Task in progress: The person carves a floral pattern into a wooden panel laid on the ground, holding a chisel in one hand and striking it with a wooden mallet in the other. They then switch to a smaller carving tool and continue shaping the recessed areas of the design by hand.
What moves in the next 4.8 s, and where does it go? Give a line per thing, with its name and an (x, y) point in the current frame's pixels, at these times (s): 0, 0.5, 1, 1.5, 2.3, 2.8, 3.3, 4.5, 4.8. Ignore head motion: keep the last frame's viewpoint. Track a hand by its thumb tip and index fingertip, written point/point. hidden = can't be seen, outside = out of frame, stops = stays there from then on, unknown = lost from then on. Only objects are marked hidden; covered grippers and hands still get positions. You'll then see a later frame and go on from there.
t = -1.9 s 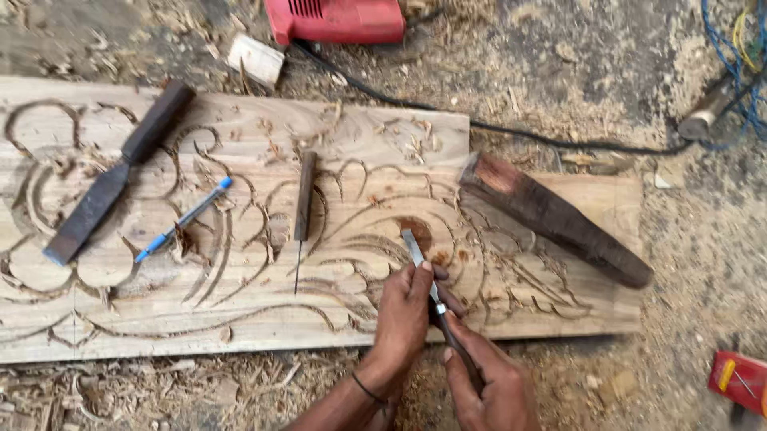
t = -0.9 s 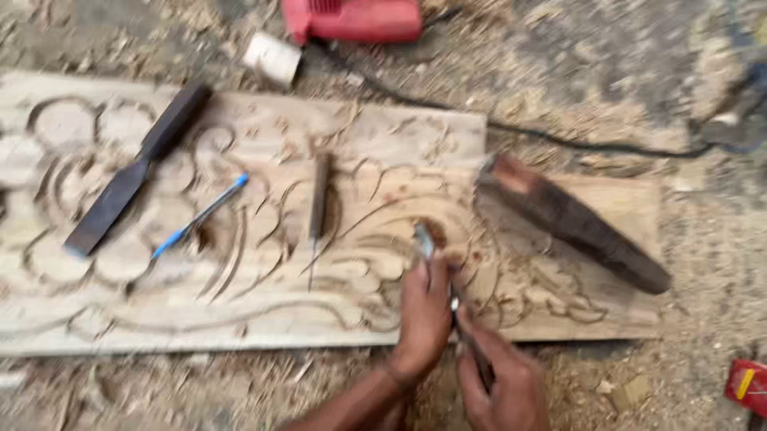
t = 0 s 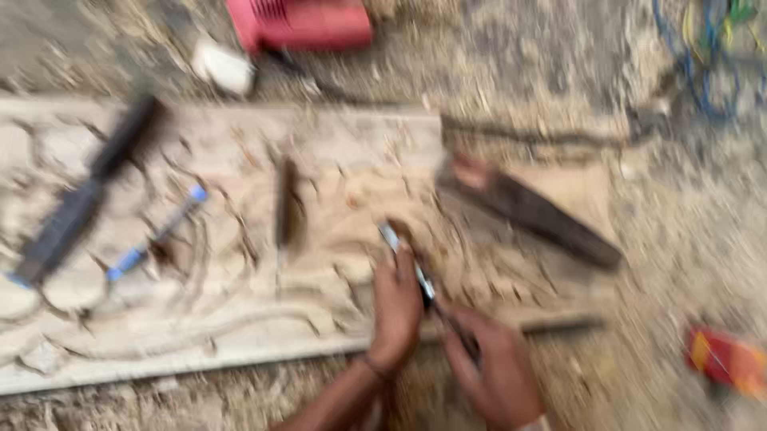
narrow steel chisel with dark wooden handle and silver ferrule: (428, 292) (424, 305) (418, 303) (416, 299) (415, 294) (414, 300) (412, 294) (401, 319) (400, 319)
left hand: (409, 241)/(427, 258) (411, 266)/(433, 273) (404, 264)/(426, 276) (406, 254)/(427, 273) (405, 244)/(426, 265) (404, 249)/(425, 268) (405, 249)/(424, 267) (401, 287)/(415, 307) (400, 284)/(409, 309)
right hand: (446, 332)/(441, 291) (439, 358)/(438, 315) (425, 355)/(426, 318) (423, 350)/(423, 316) (419, 343)/(423, 308) (421, 349)/(424, 314) (417, 338)/(417, 302) (405, 343)/(401, 354) (402, 339)/(395, 337)

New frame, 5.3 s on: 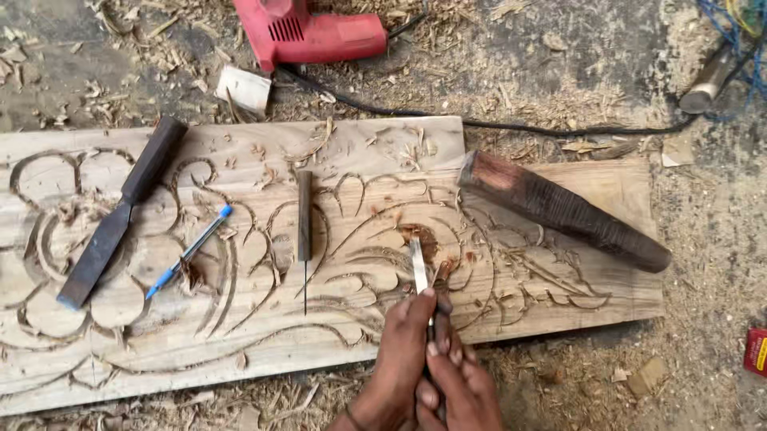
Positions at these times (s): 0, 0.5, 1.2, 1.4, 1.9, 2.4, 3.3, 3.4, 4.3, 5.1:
narrow steel chisel with dark wooden handle and silver ferrule: (429, 320) (432, 318) (429, 311) (430, 301) (428, 305) (426, 298) (428, 319) (428, 321) (433, 309) (436, 303)
left hand: (430, 288)/(448, 308) (433, 284)/(449, 301) (431, 280)/(447, 297) (430, 271)/(448, 289) (428, 277)/(446, 294) (426, 278)/(444, 290) (432, 290)/(450, 308) (430, 285)/(450, 305) (433, 280)/(455, 297) (439, 272)/(459, 284)
right hand: (433, 348)/(430, 344) (435, 340)/(430, 345) (435, 337)/(433, 346) (435, 325)/(431, 340) (434, 337)/(432, 342) (432, 340)/(431, 350) (433, 348)/(433, 362) (430, 346)/(428, 352) (439, 339)/(437, 354) (444, 332)/(441, 343)

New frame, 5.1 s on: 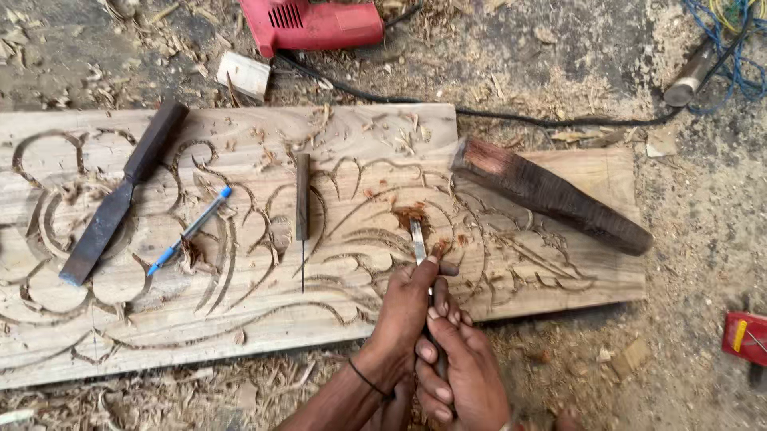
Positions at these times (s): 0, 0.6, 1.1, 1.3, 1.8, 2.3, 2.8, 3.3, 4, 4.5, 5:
narrow steel chisel with dark wooden handle and silver ferrule: (429, 292) (426, 298) (427, 303) (427, 295) (430, 291) (432, 301) (435, 308) (448, 310) (478, 295) (493, 282) (484, 256)
left hand: (432, 262)/(452, 274) (431, 260)/(454, 277) (431, 272)/(454, 290) (433, 266)/(455, 283) (435, 266)/(458, 280) (438, 272)/(462, 286) (439, 269)/(462, 286) (446, 268)/(472, 286) (457, 271)/(478, 298) (463, 265)/(483, 287) (464, 292)/(478, 310)
right hand: (436, 319)/(434, 330) (432, 318)/(426, 331) (429, 335)/(430, 326) (433, 328)/(426, 344) (434, 325)/(428, 327) (437, 328)/(431, 340) (436, 328)/(431, 330) (459, 344)/(456, 324) (501, 332)/(497, 298) (517, 311)/(507, 281) (520, 283)/(511, 262)

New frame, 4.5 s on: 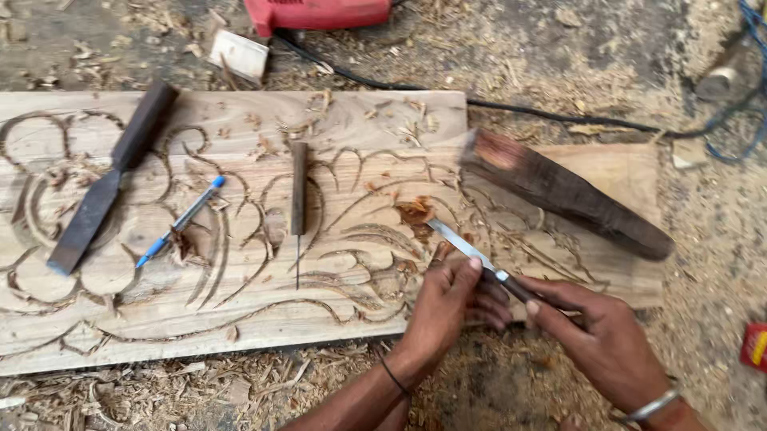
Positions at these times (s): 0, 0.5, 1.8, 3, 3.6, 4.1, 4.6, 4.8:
narrow steel chisel with dark wooden handle and silver ferrule: (501, 275) (493, 248) (500, 268) (486, 256) (494, 265) (503, 250) (503, 238) (503, 231)
left hand: (470, 257)/(491, 280) (470, 284)/(484, 303) (452, 278)/(453, 277) (429, 271)/(429, 265) (430, 271)/(428, 264) (434, 271)/(435, 265) stops
right hand: (525, 305)/(516, 274) (530, 277)/(521, 255) (534, 304)/(524, 268) (522, 288)/(508, 262) (525, 299)/(514, 268) (521, 285)/(517, 251) (532, 265)/(526, 240) (531, 260)/(520, 232)

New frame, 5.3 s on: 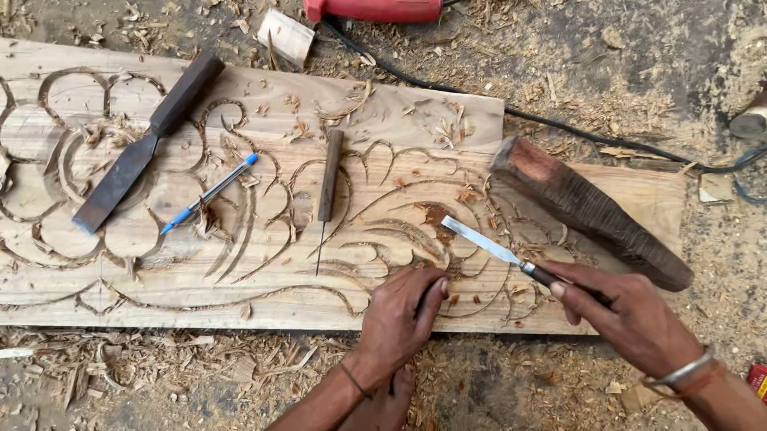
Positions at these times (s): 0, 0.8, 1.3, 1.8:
narrow steel chisel with dark wooden handle and silver ferrule: (526, 267) (498, 186) (514, 242) (491, 260)
left hand: (443, 282)/(442, 278) (439, 280)/(438, 271) (441, 279)/(439, 272) (430, 273)/(429, 268)
right hand: (549, 287)/(537, 260) (553, 191)/(537, 180) (532, 271)/(526, 240) (512, 287)/(506, 260)

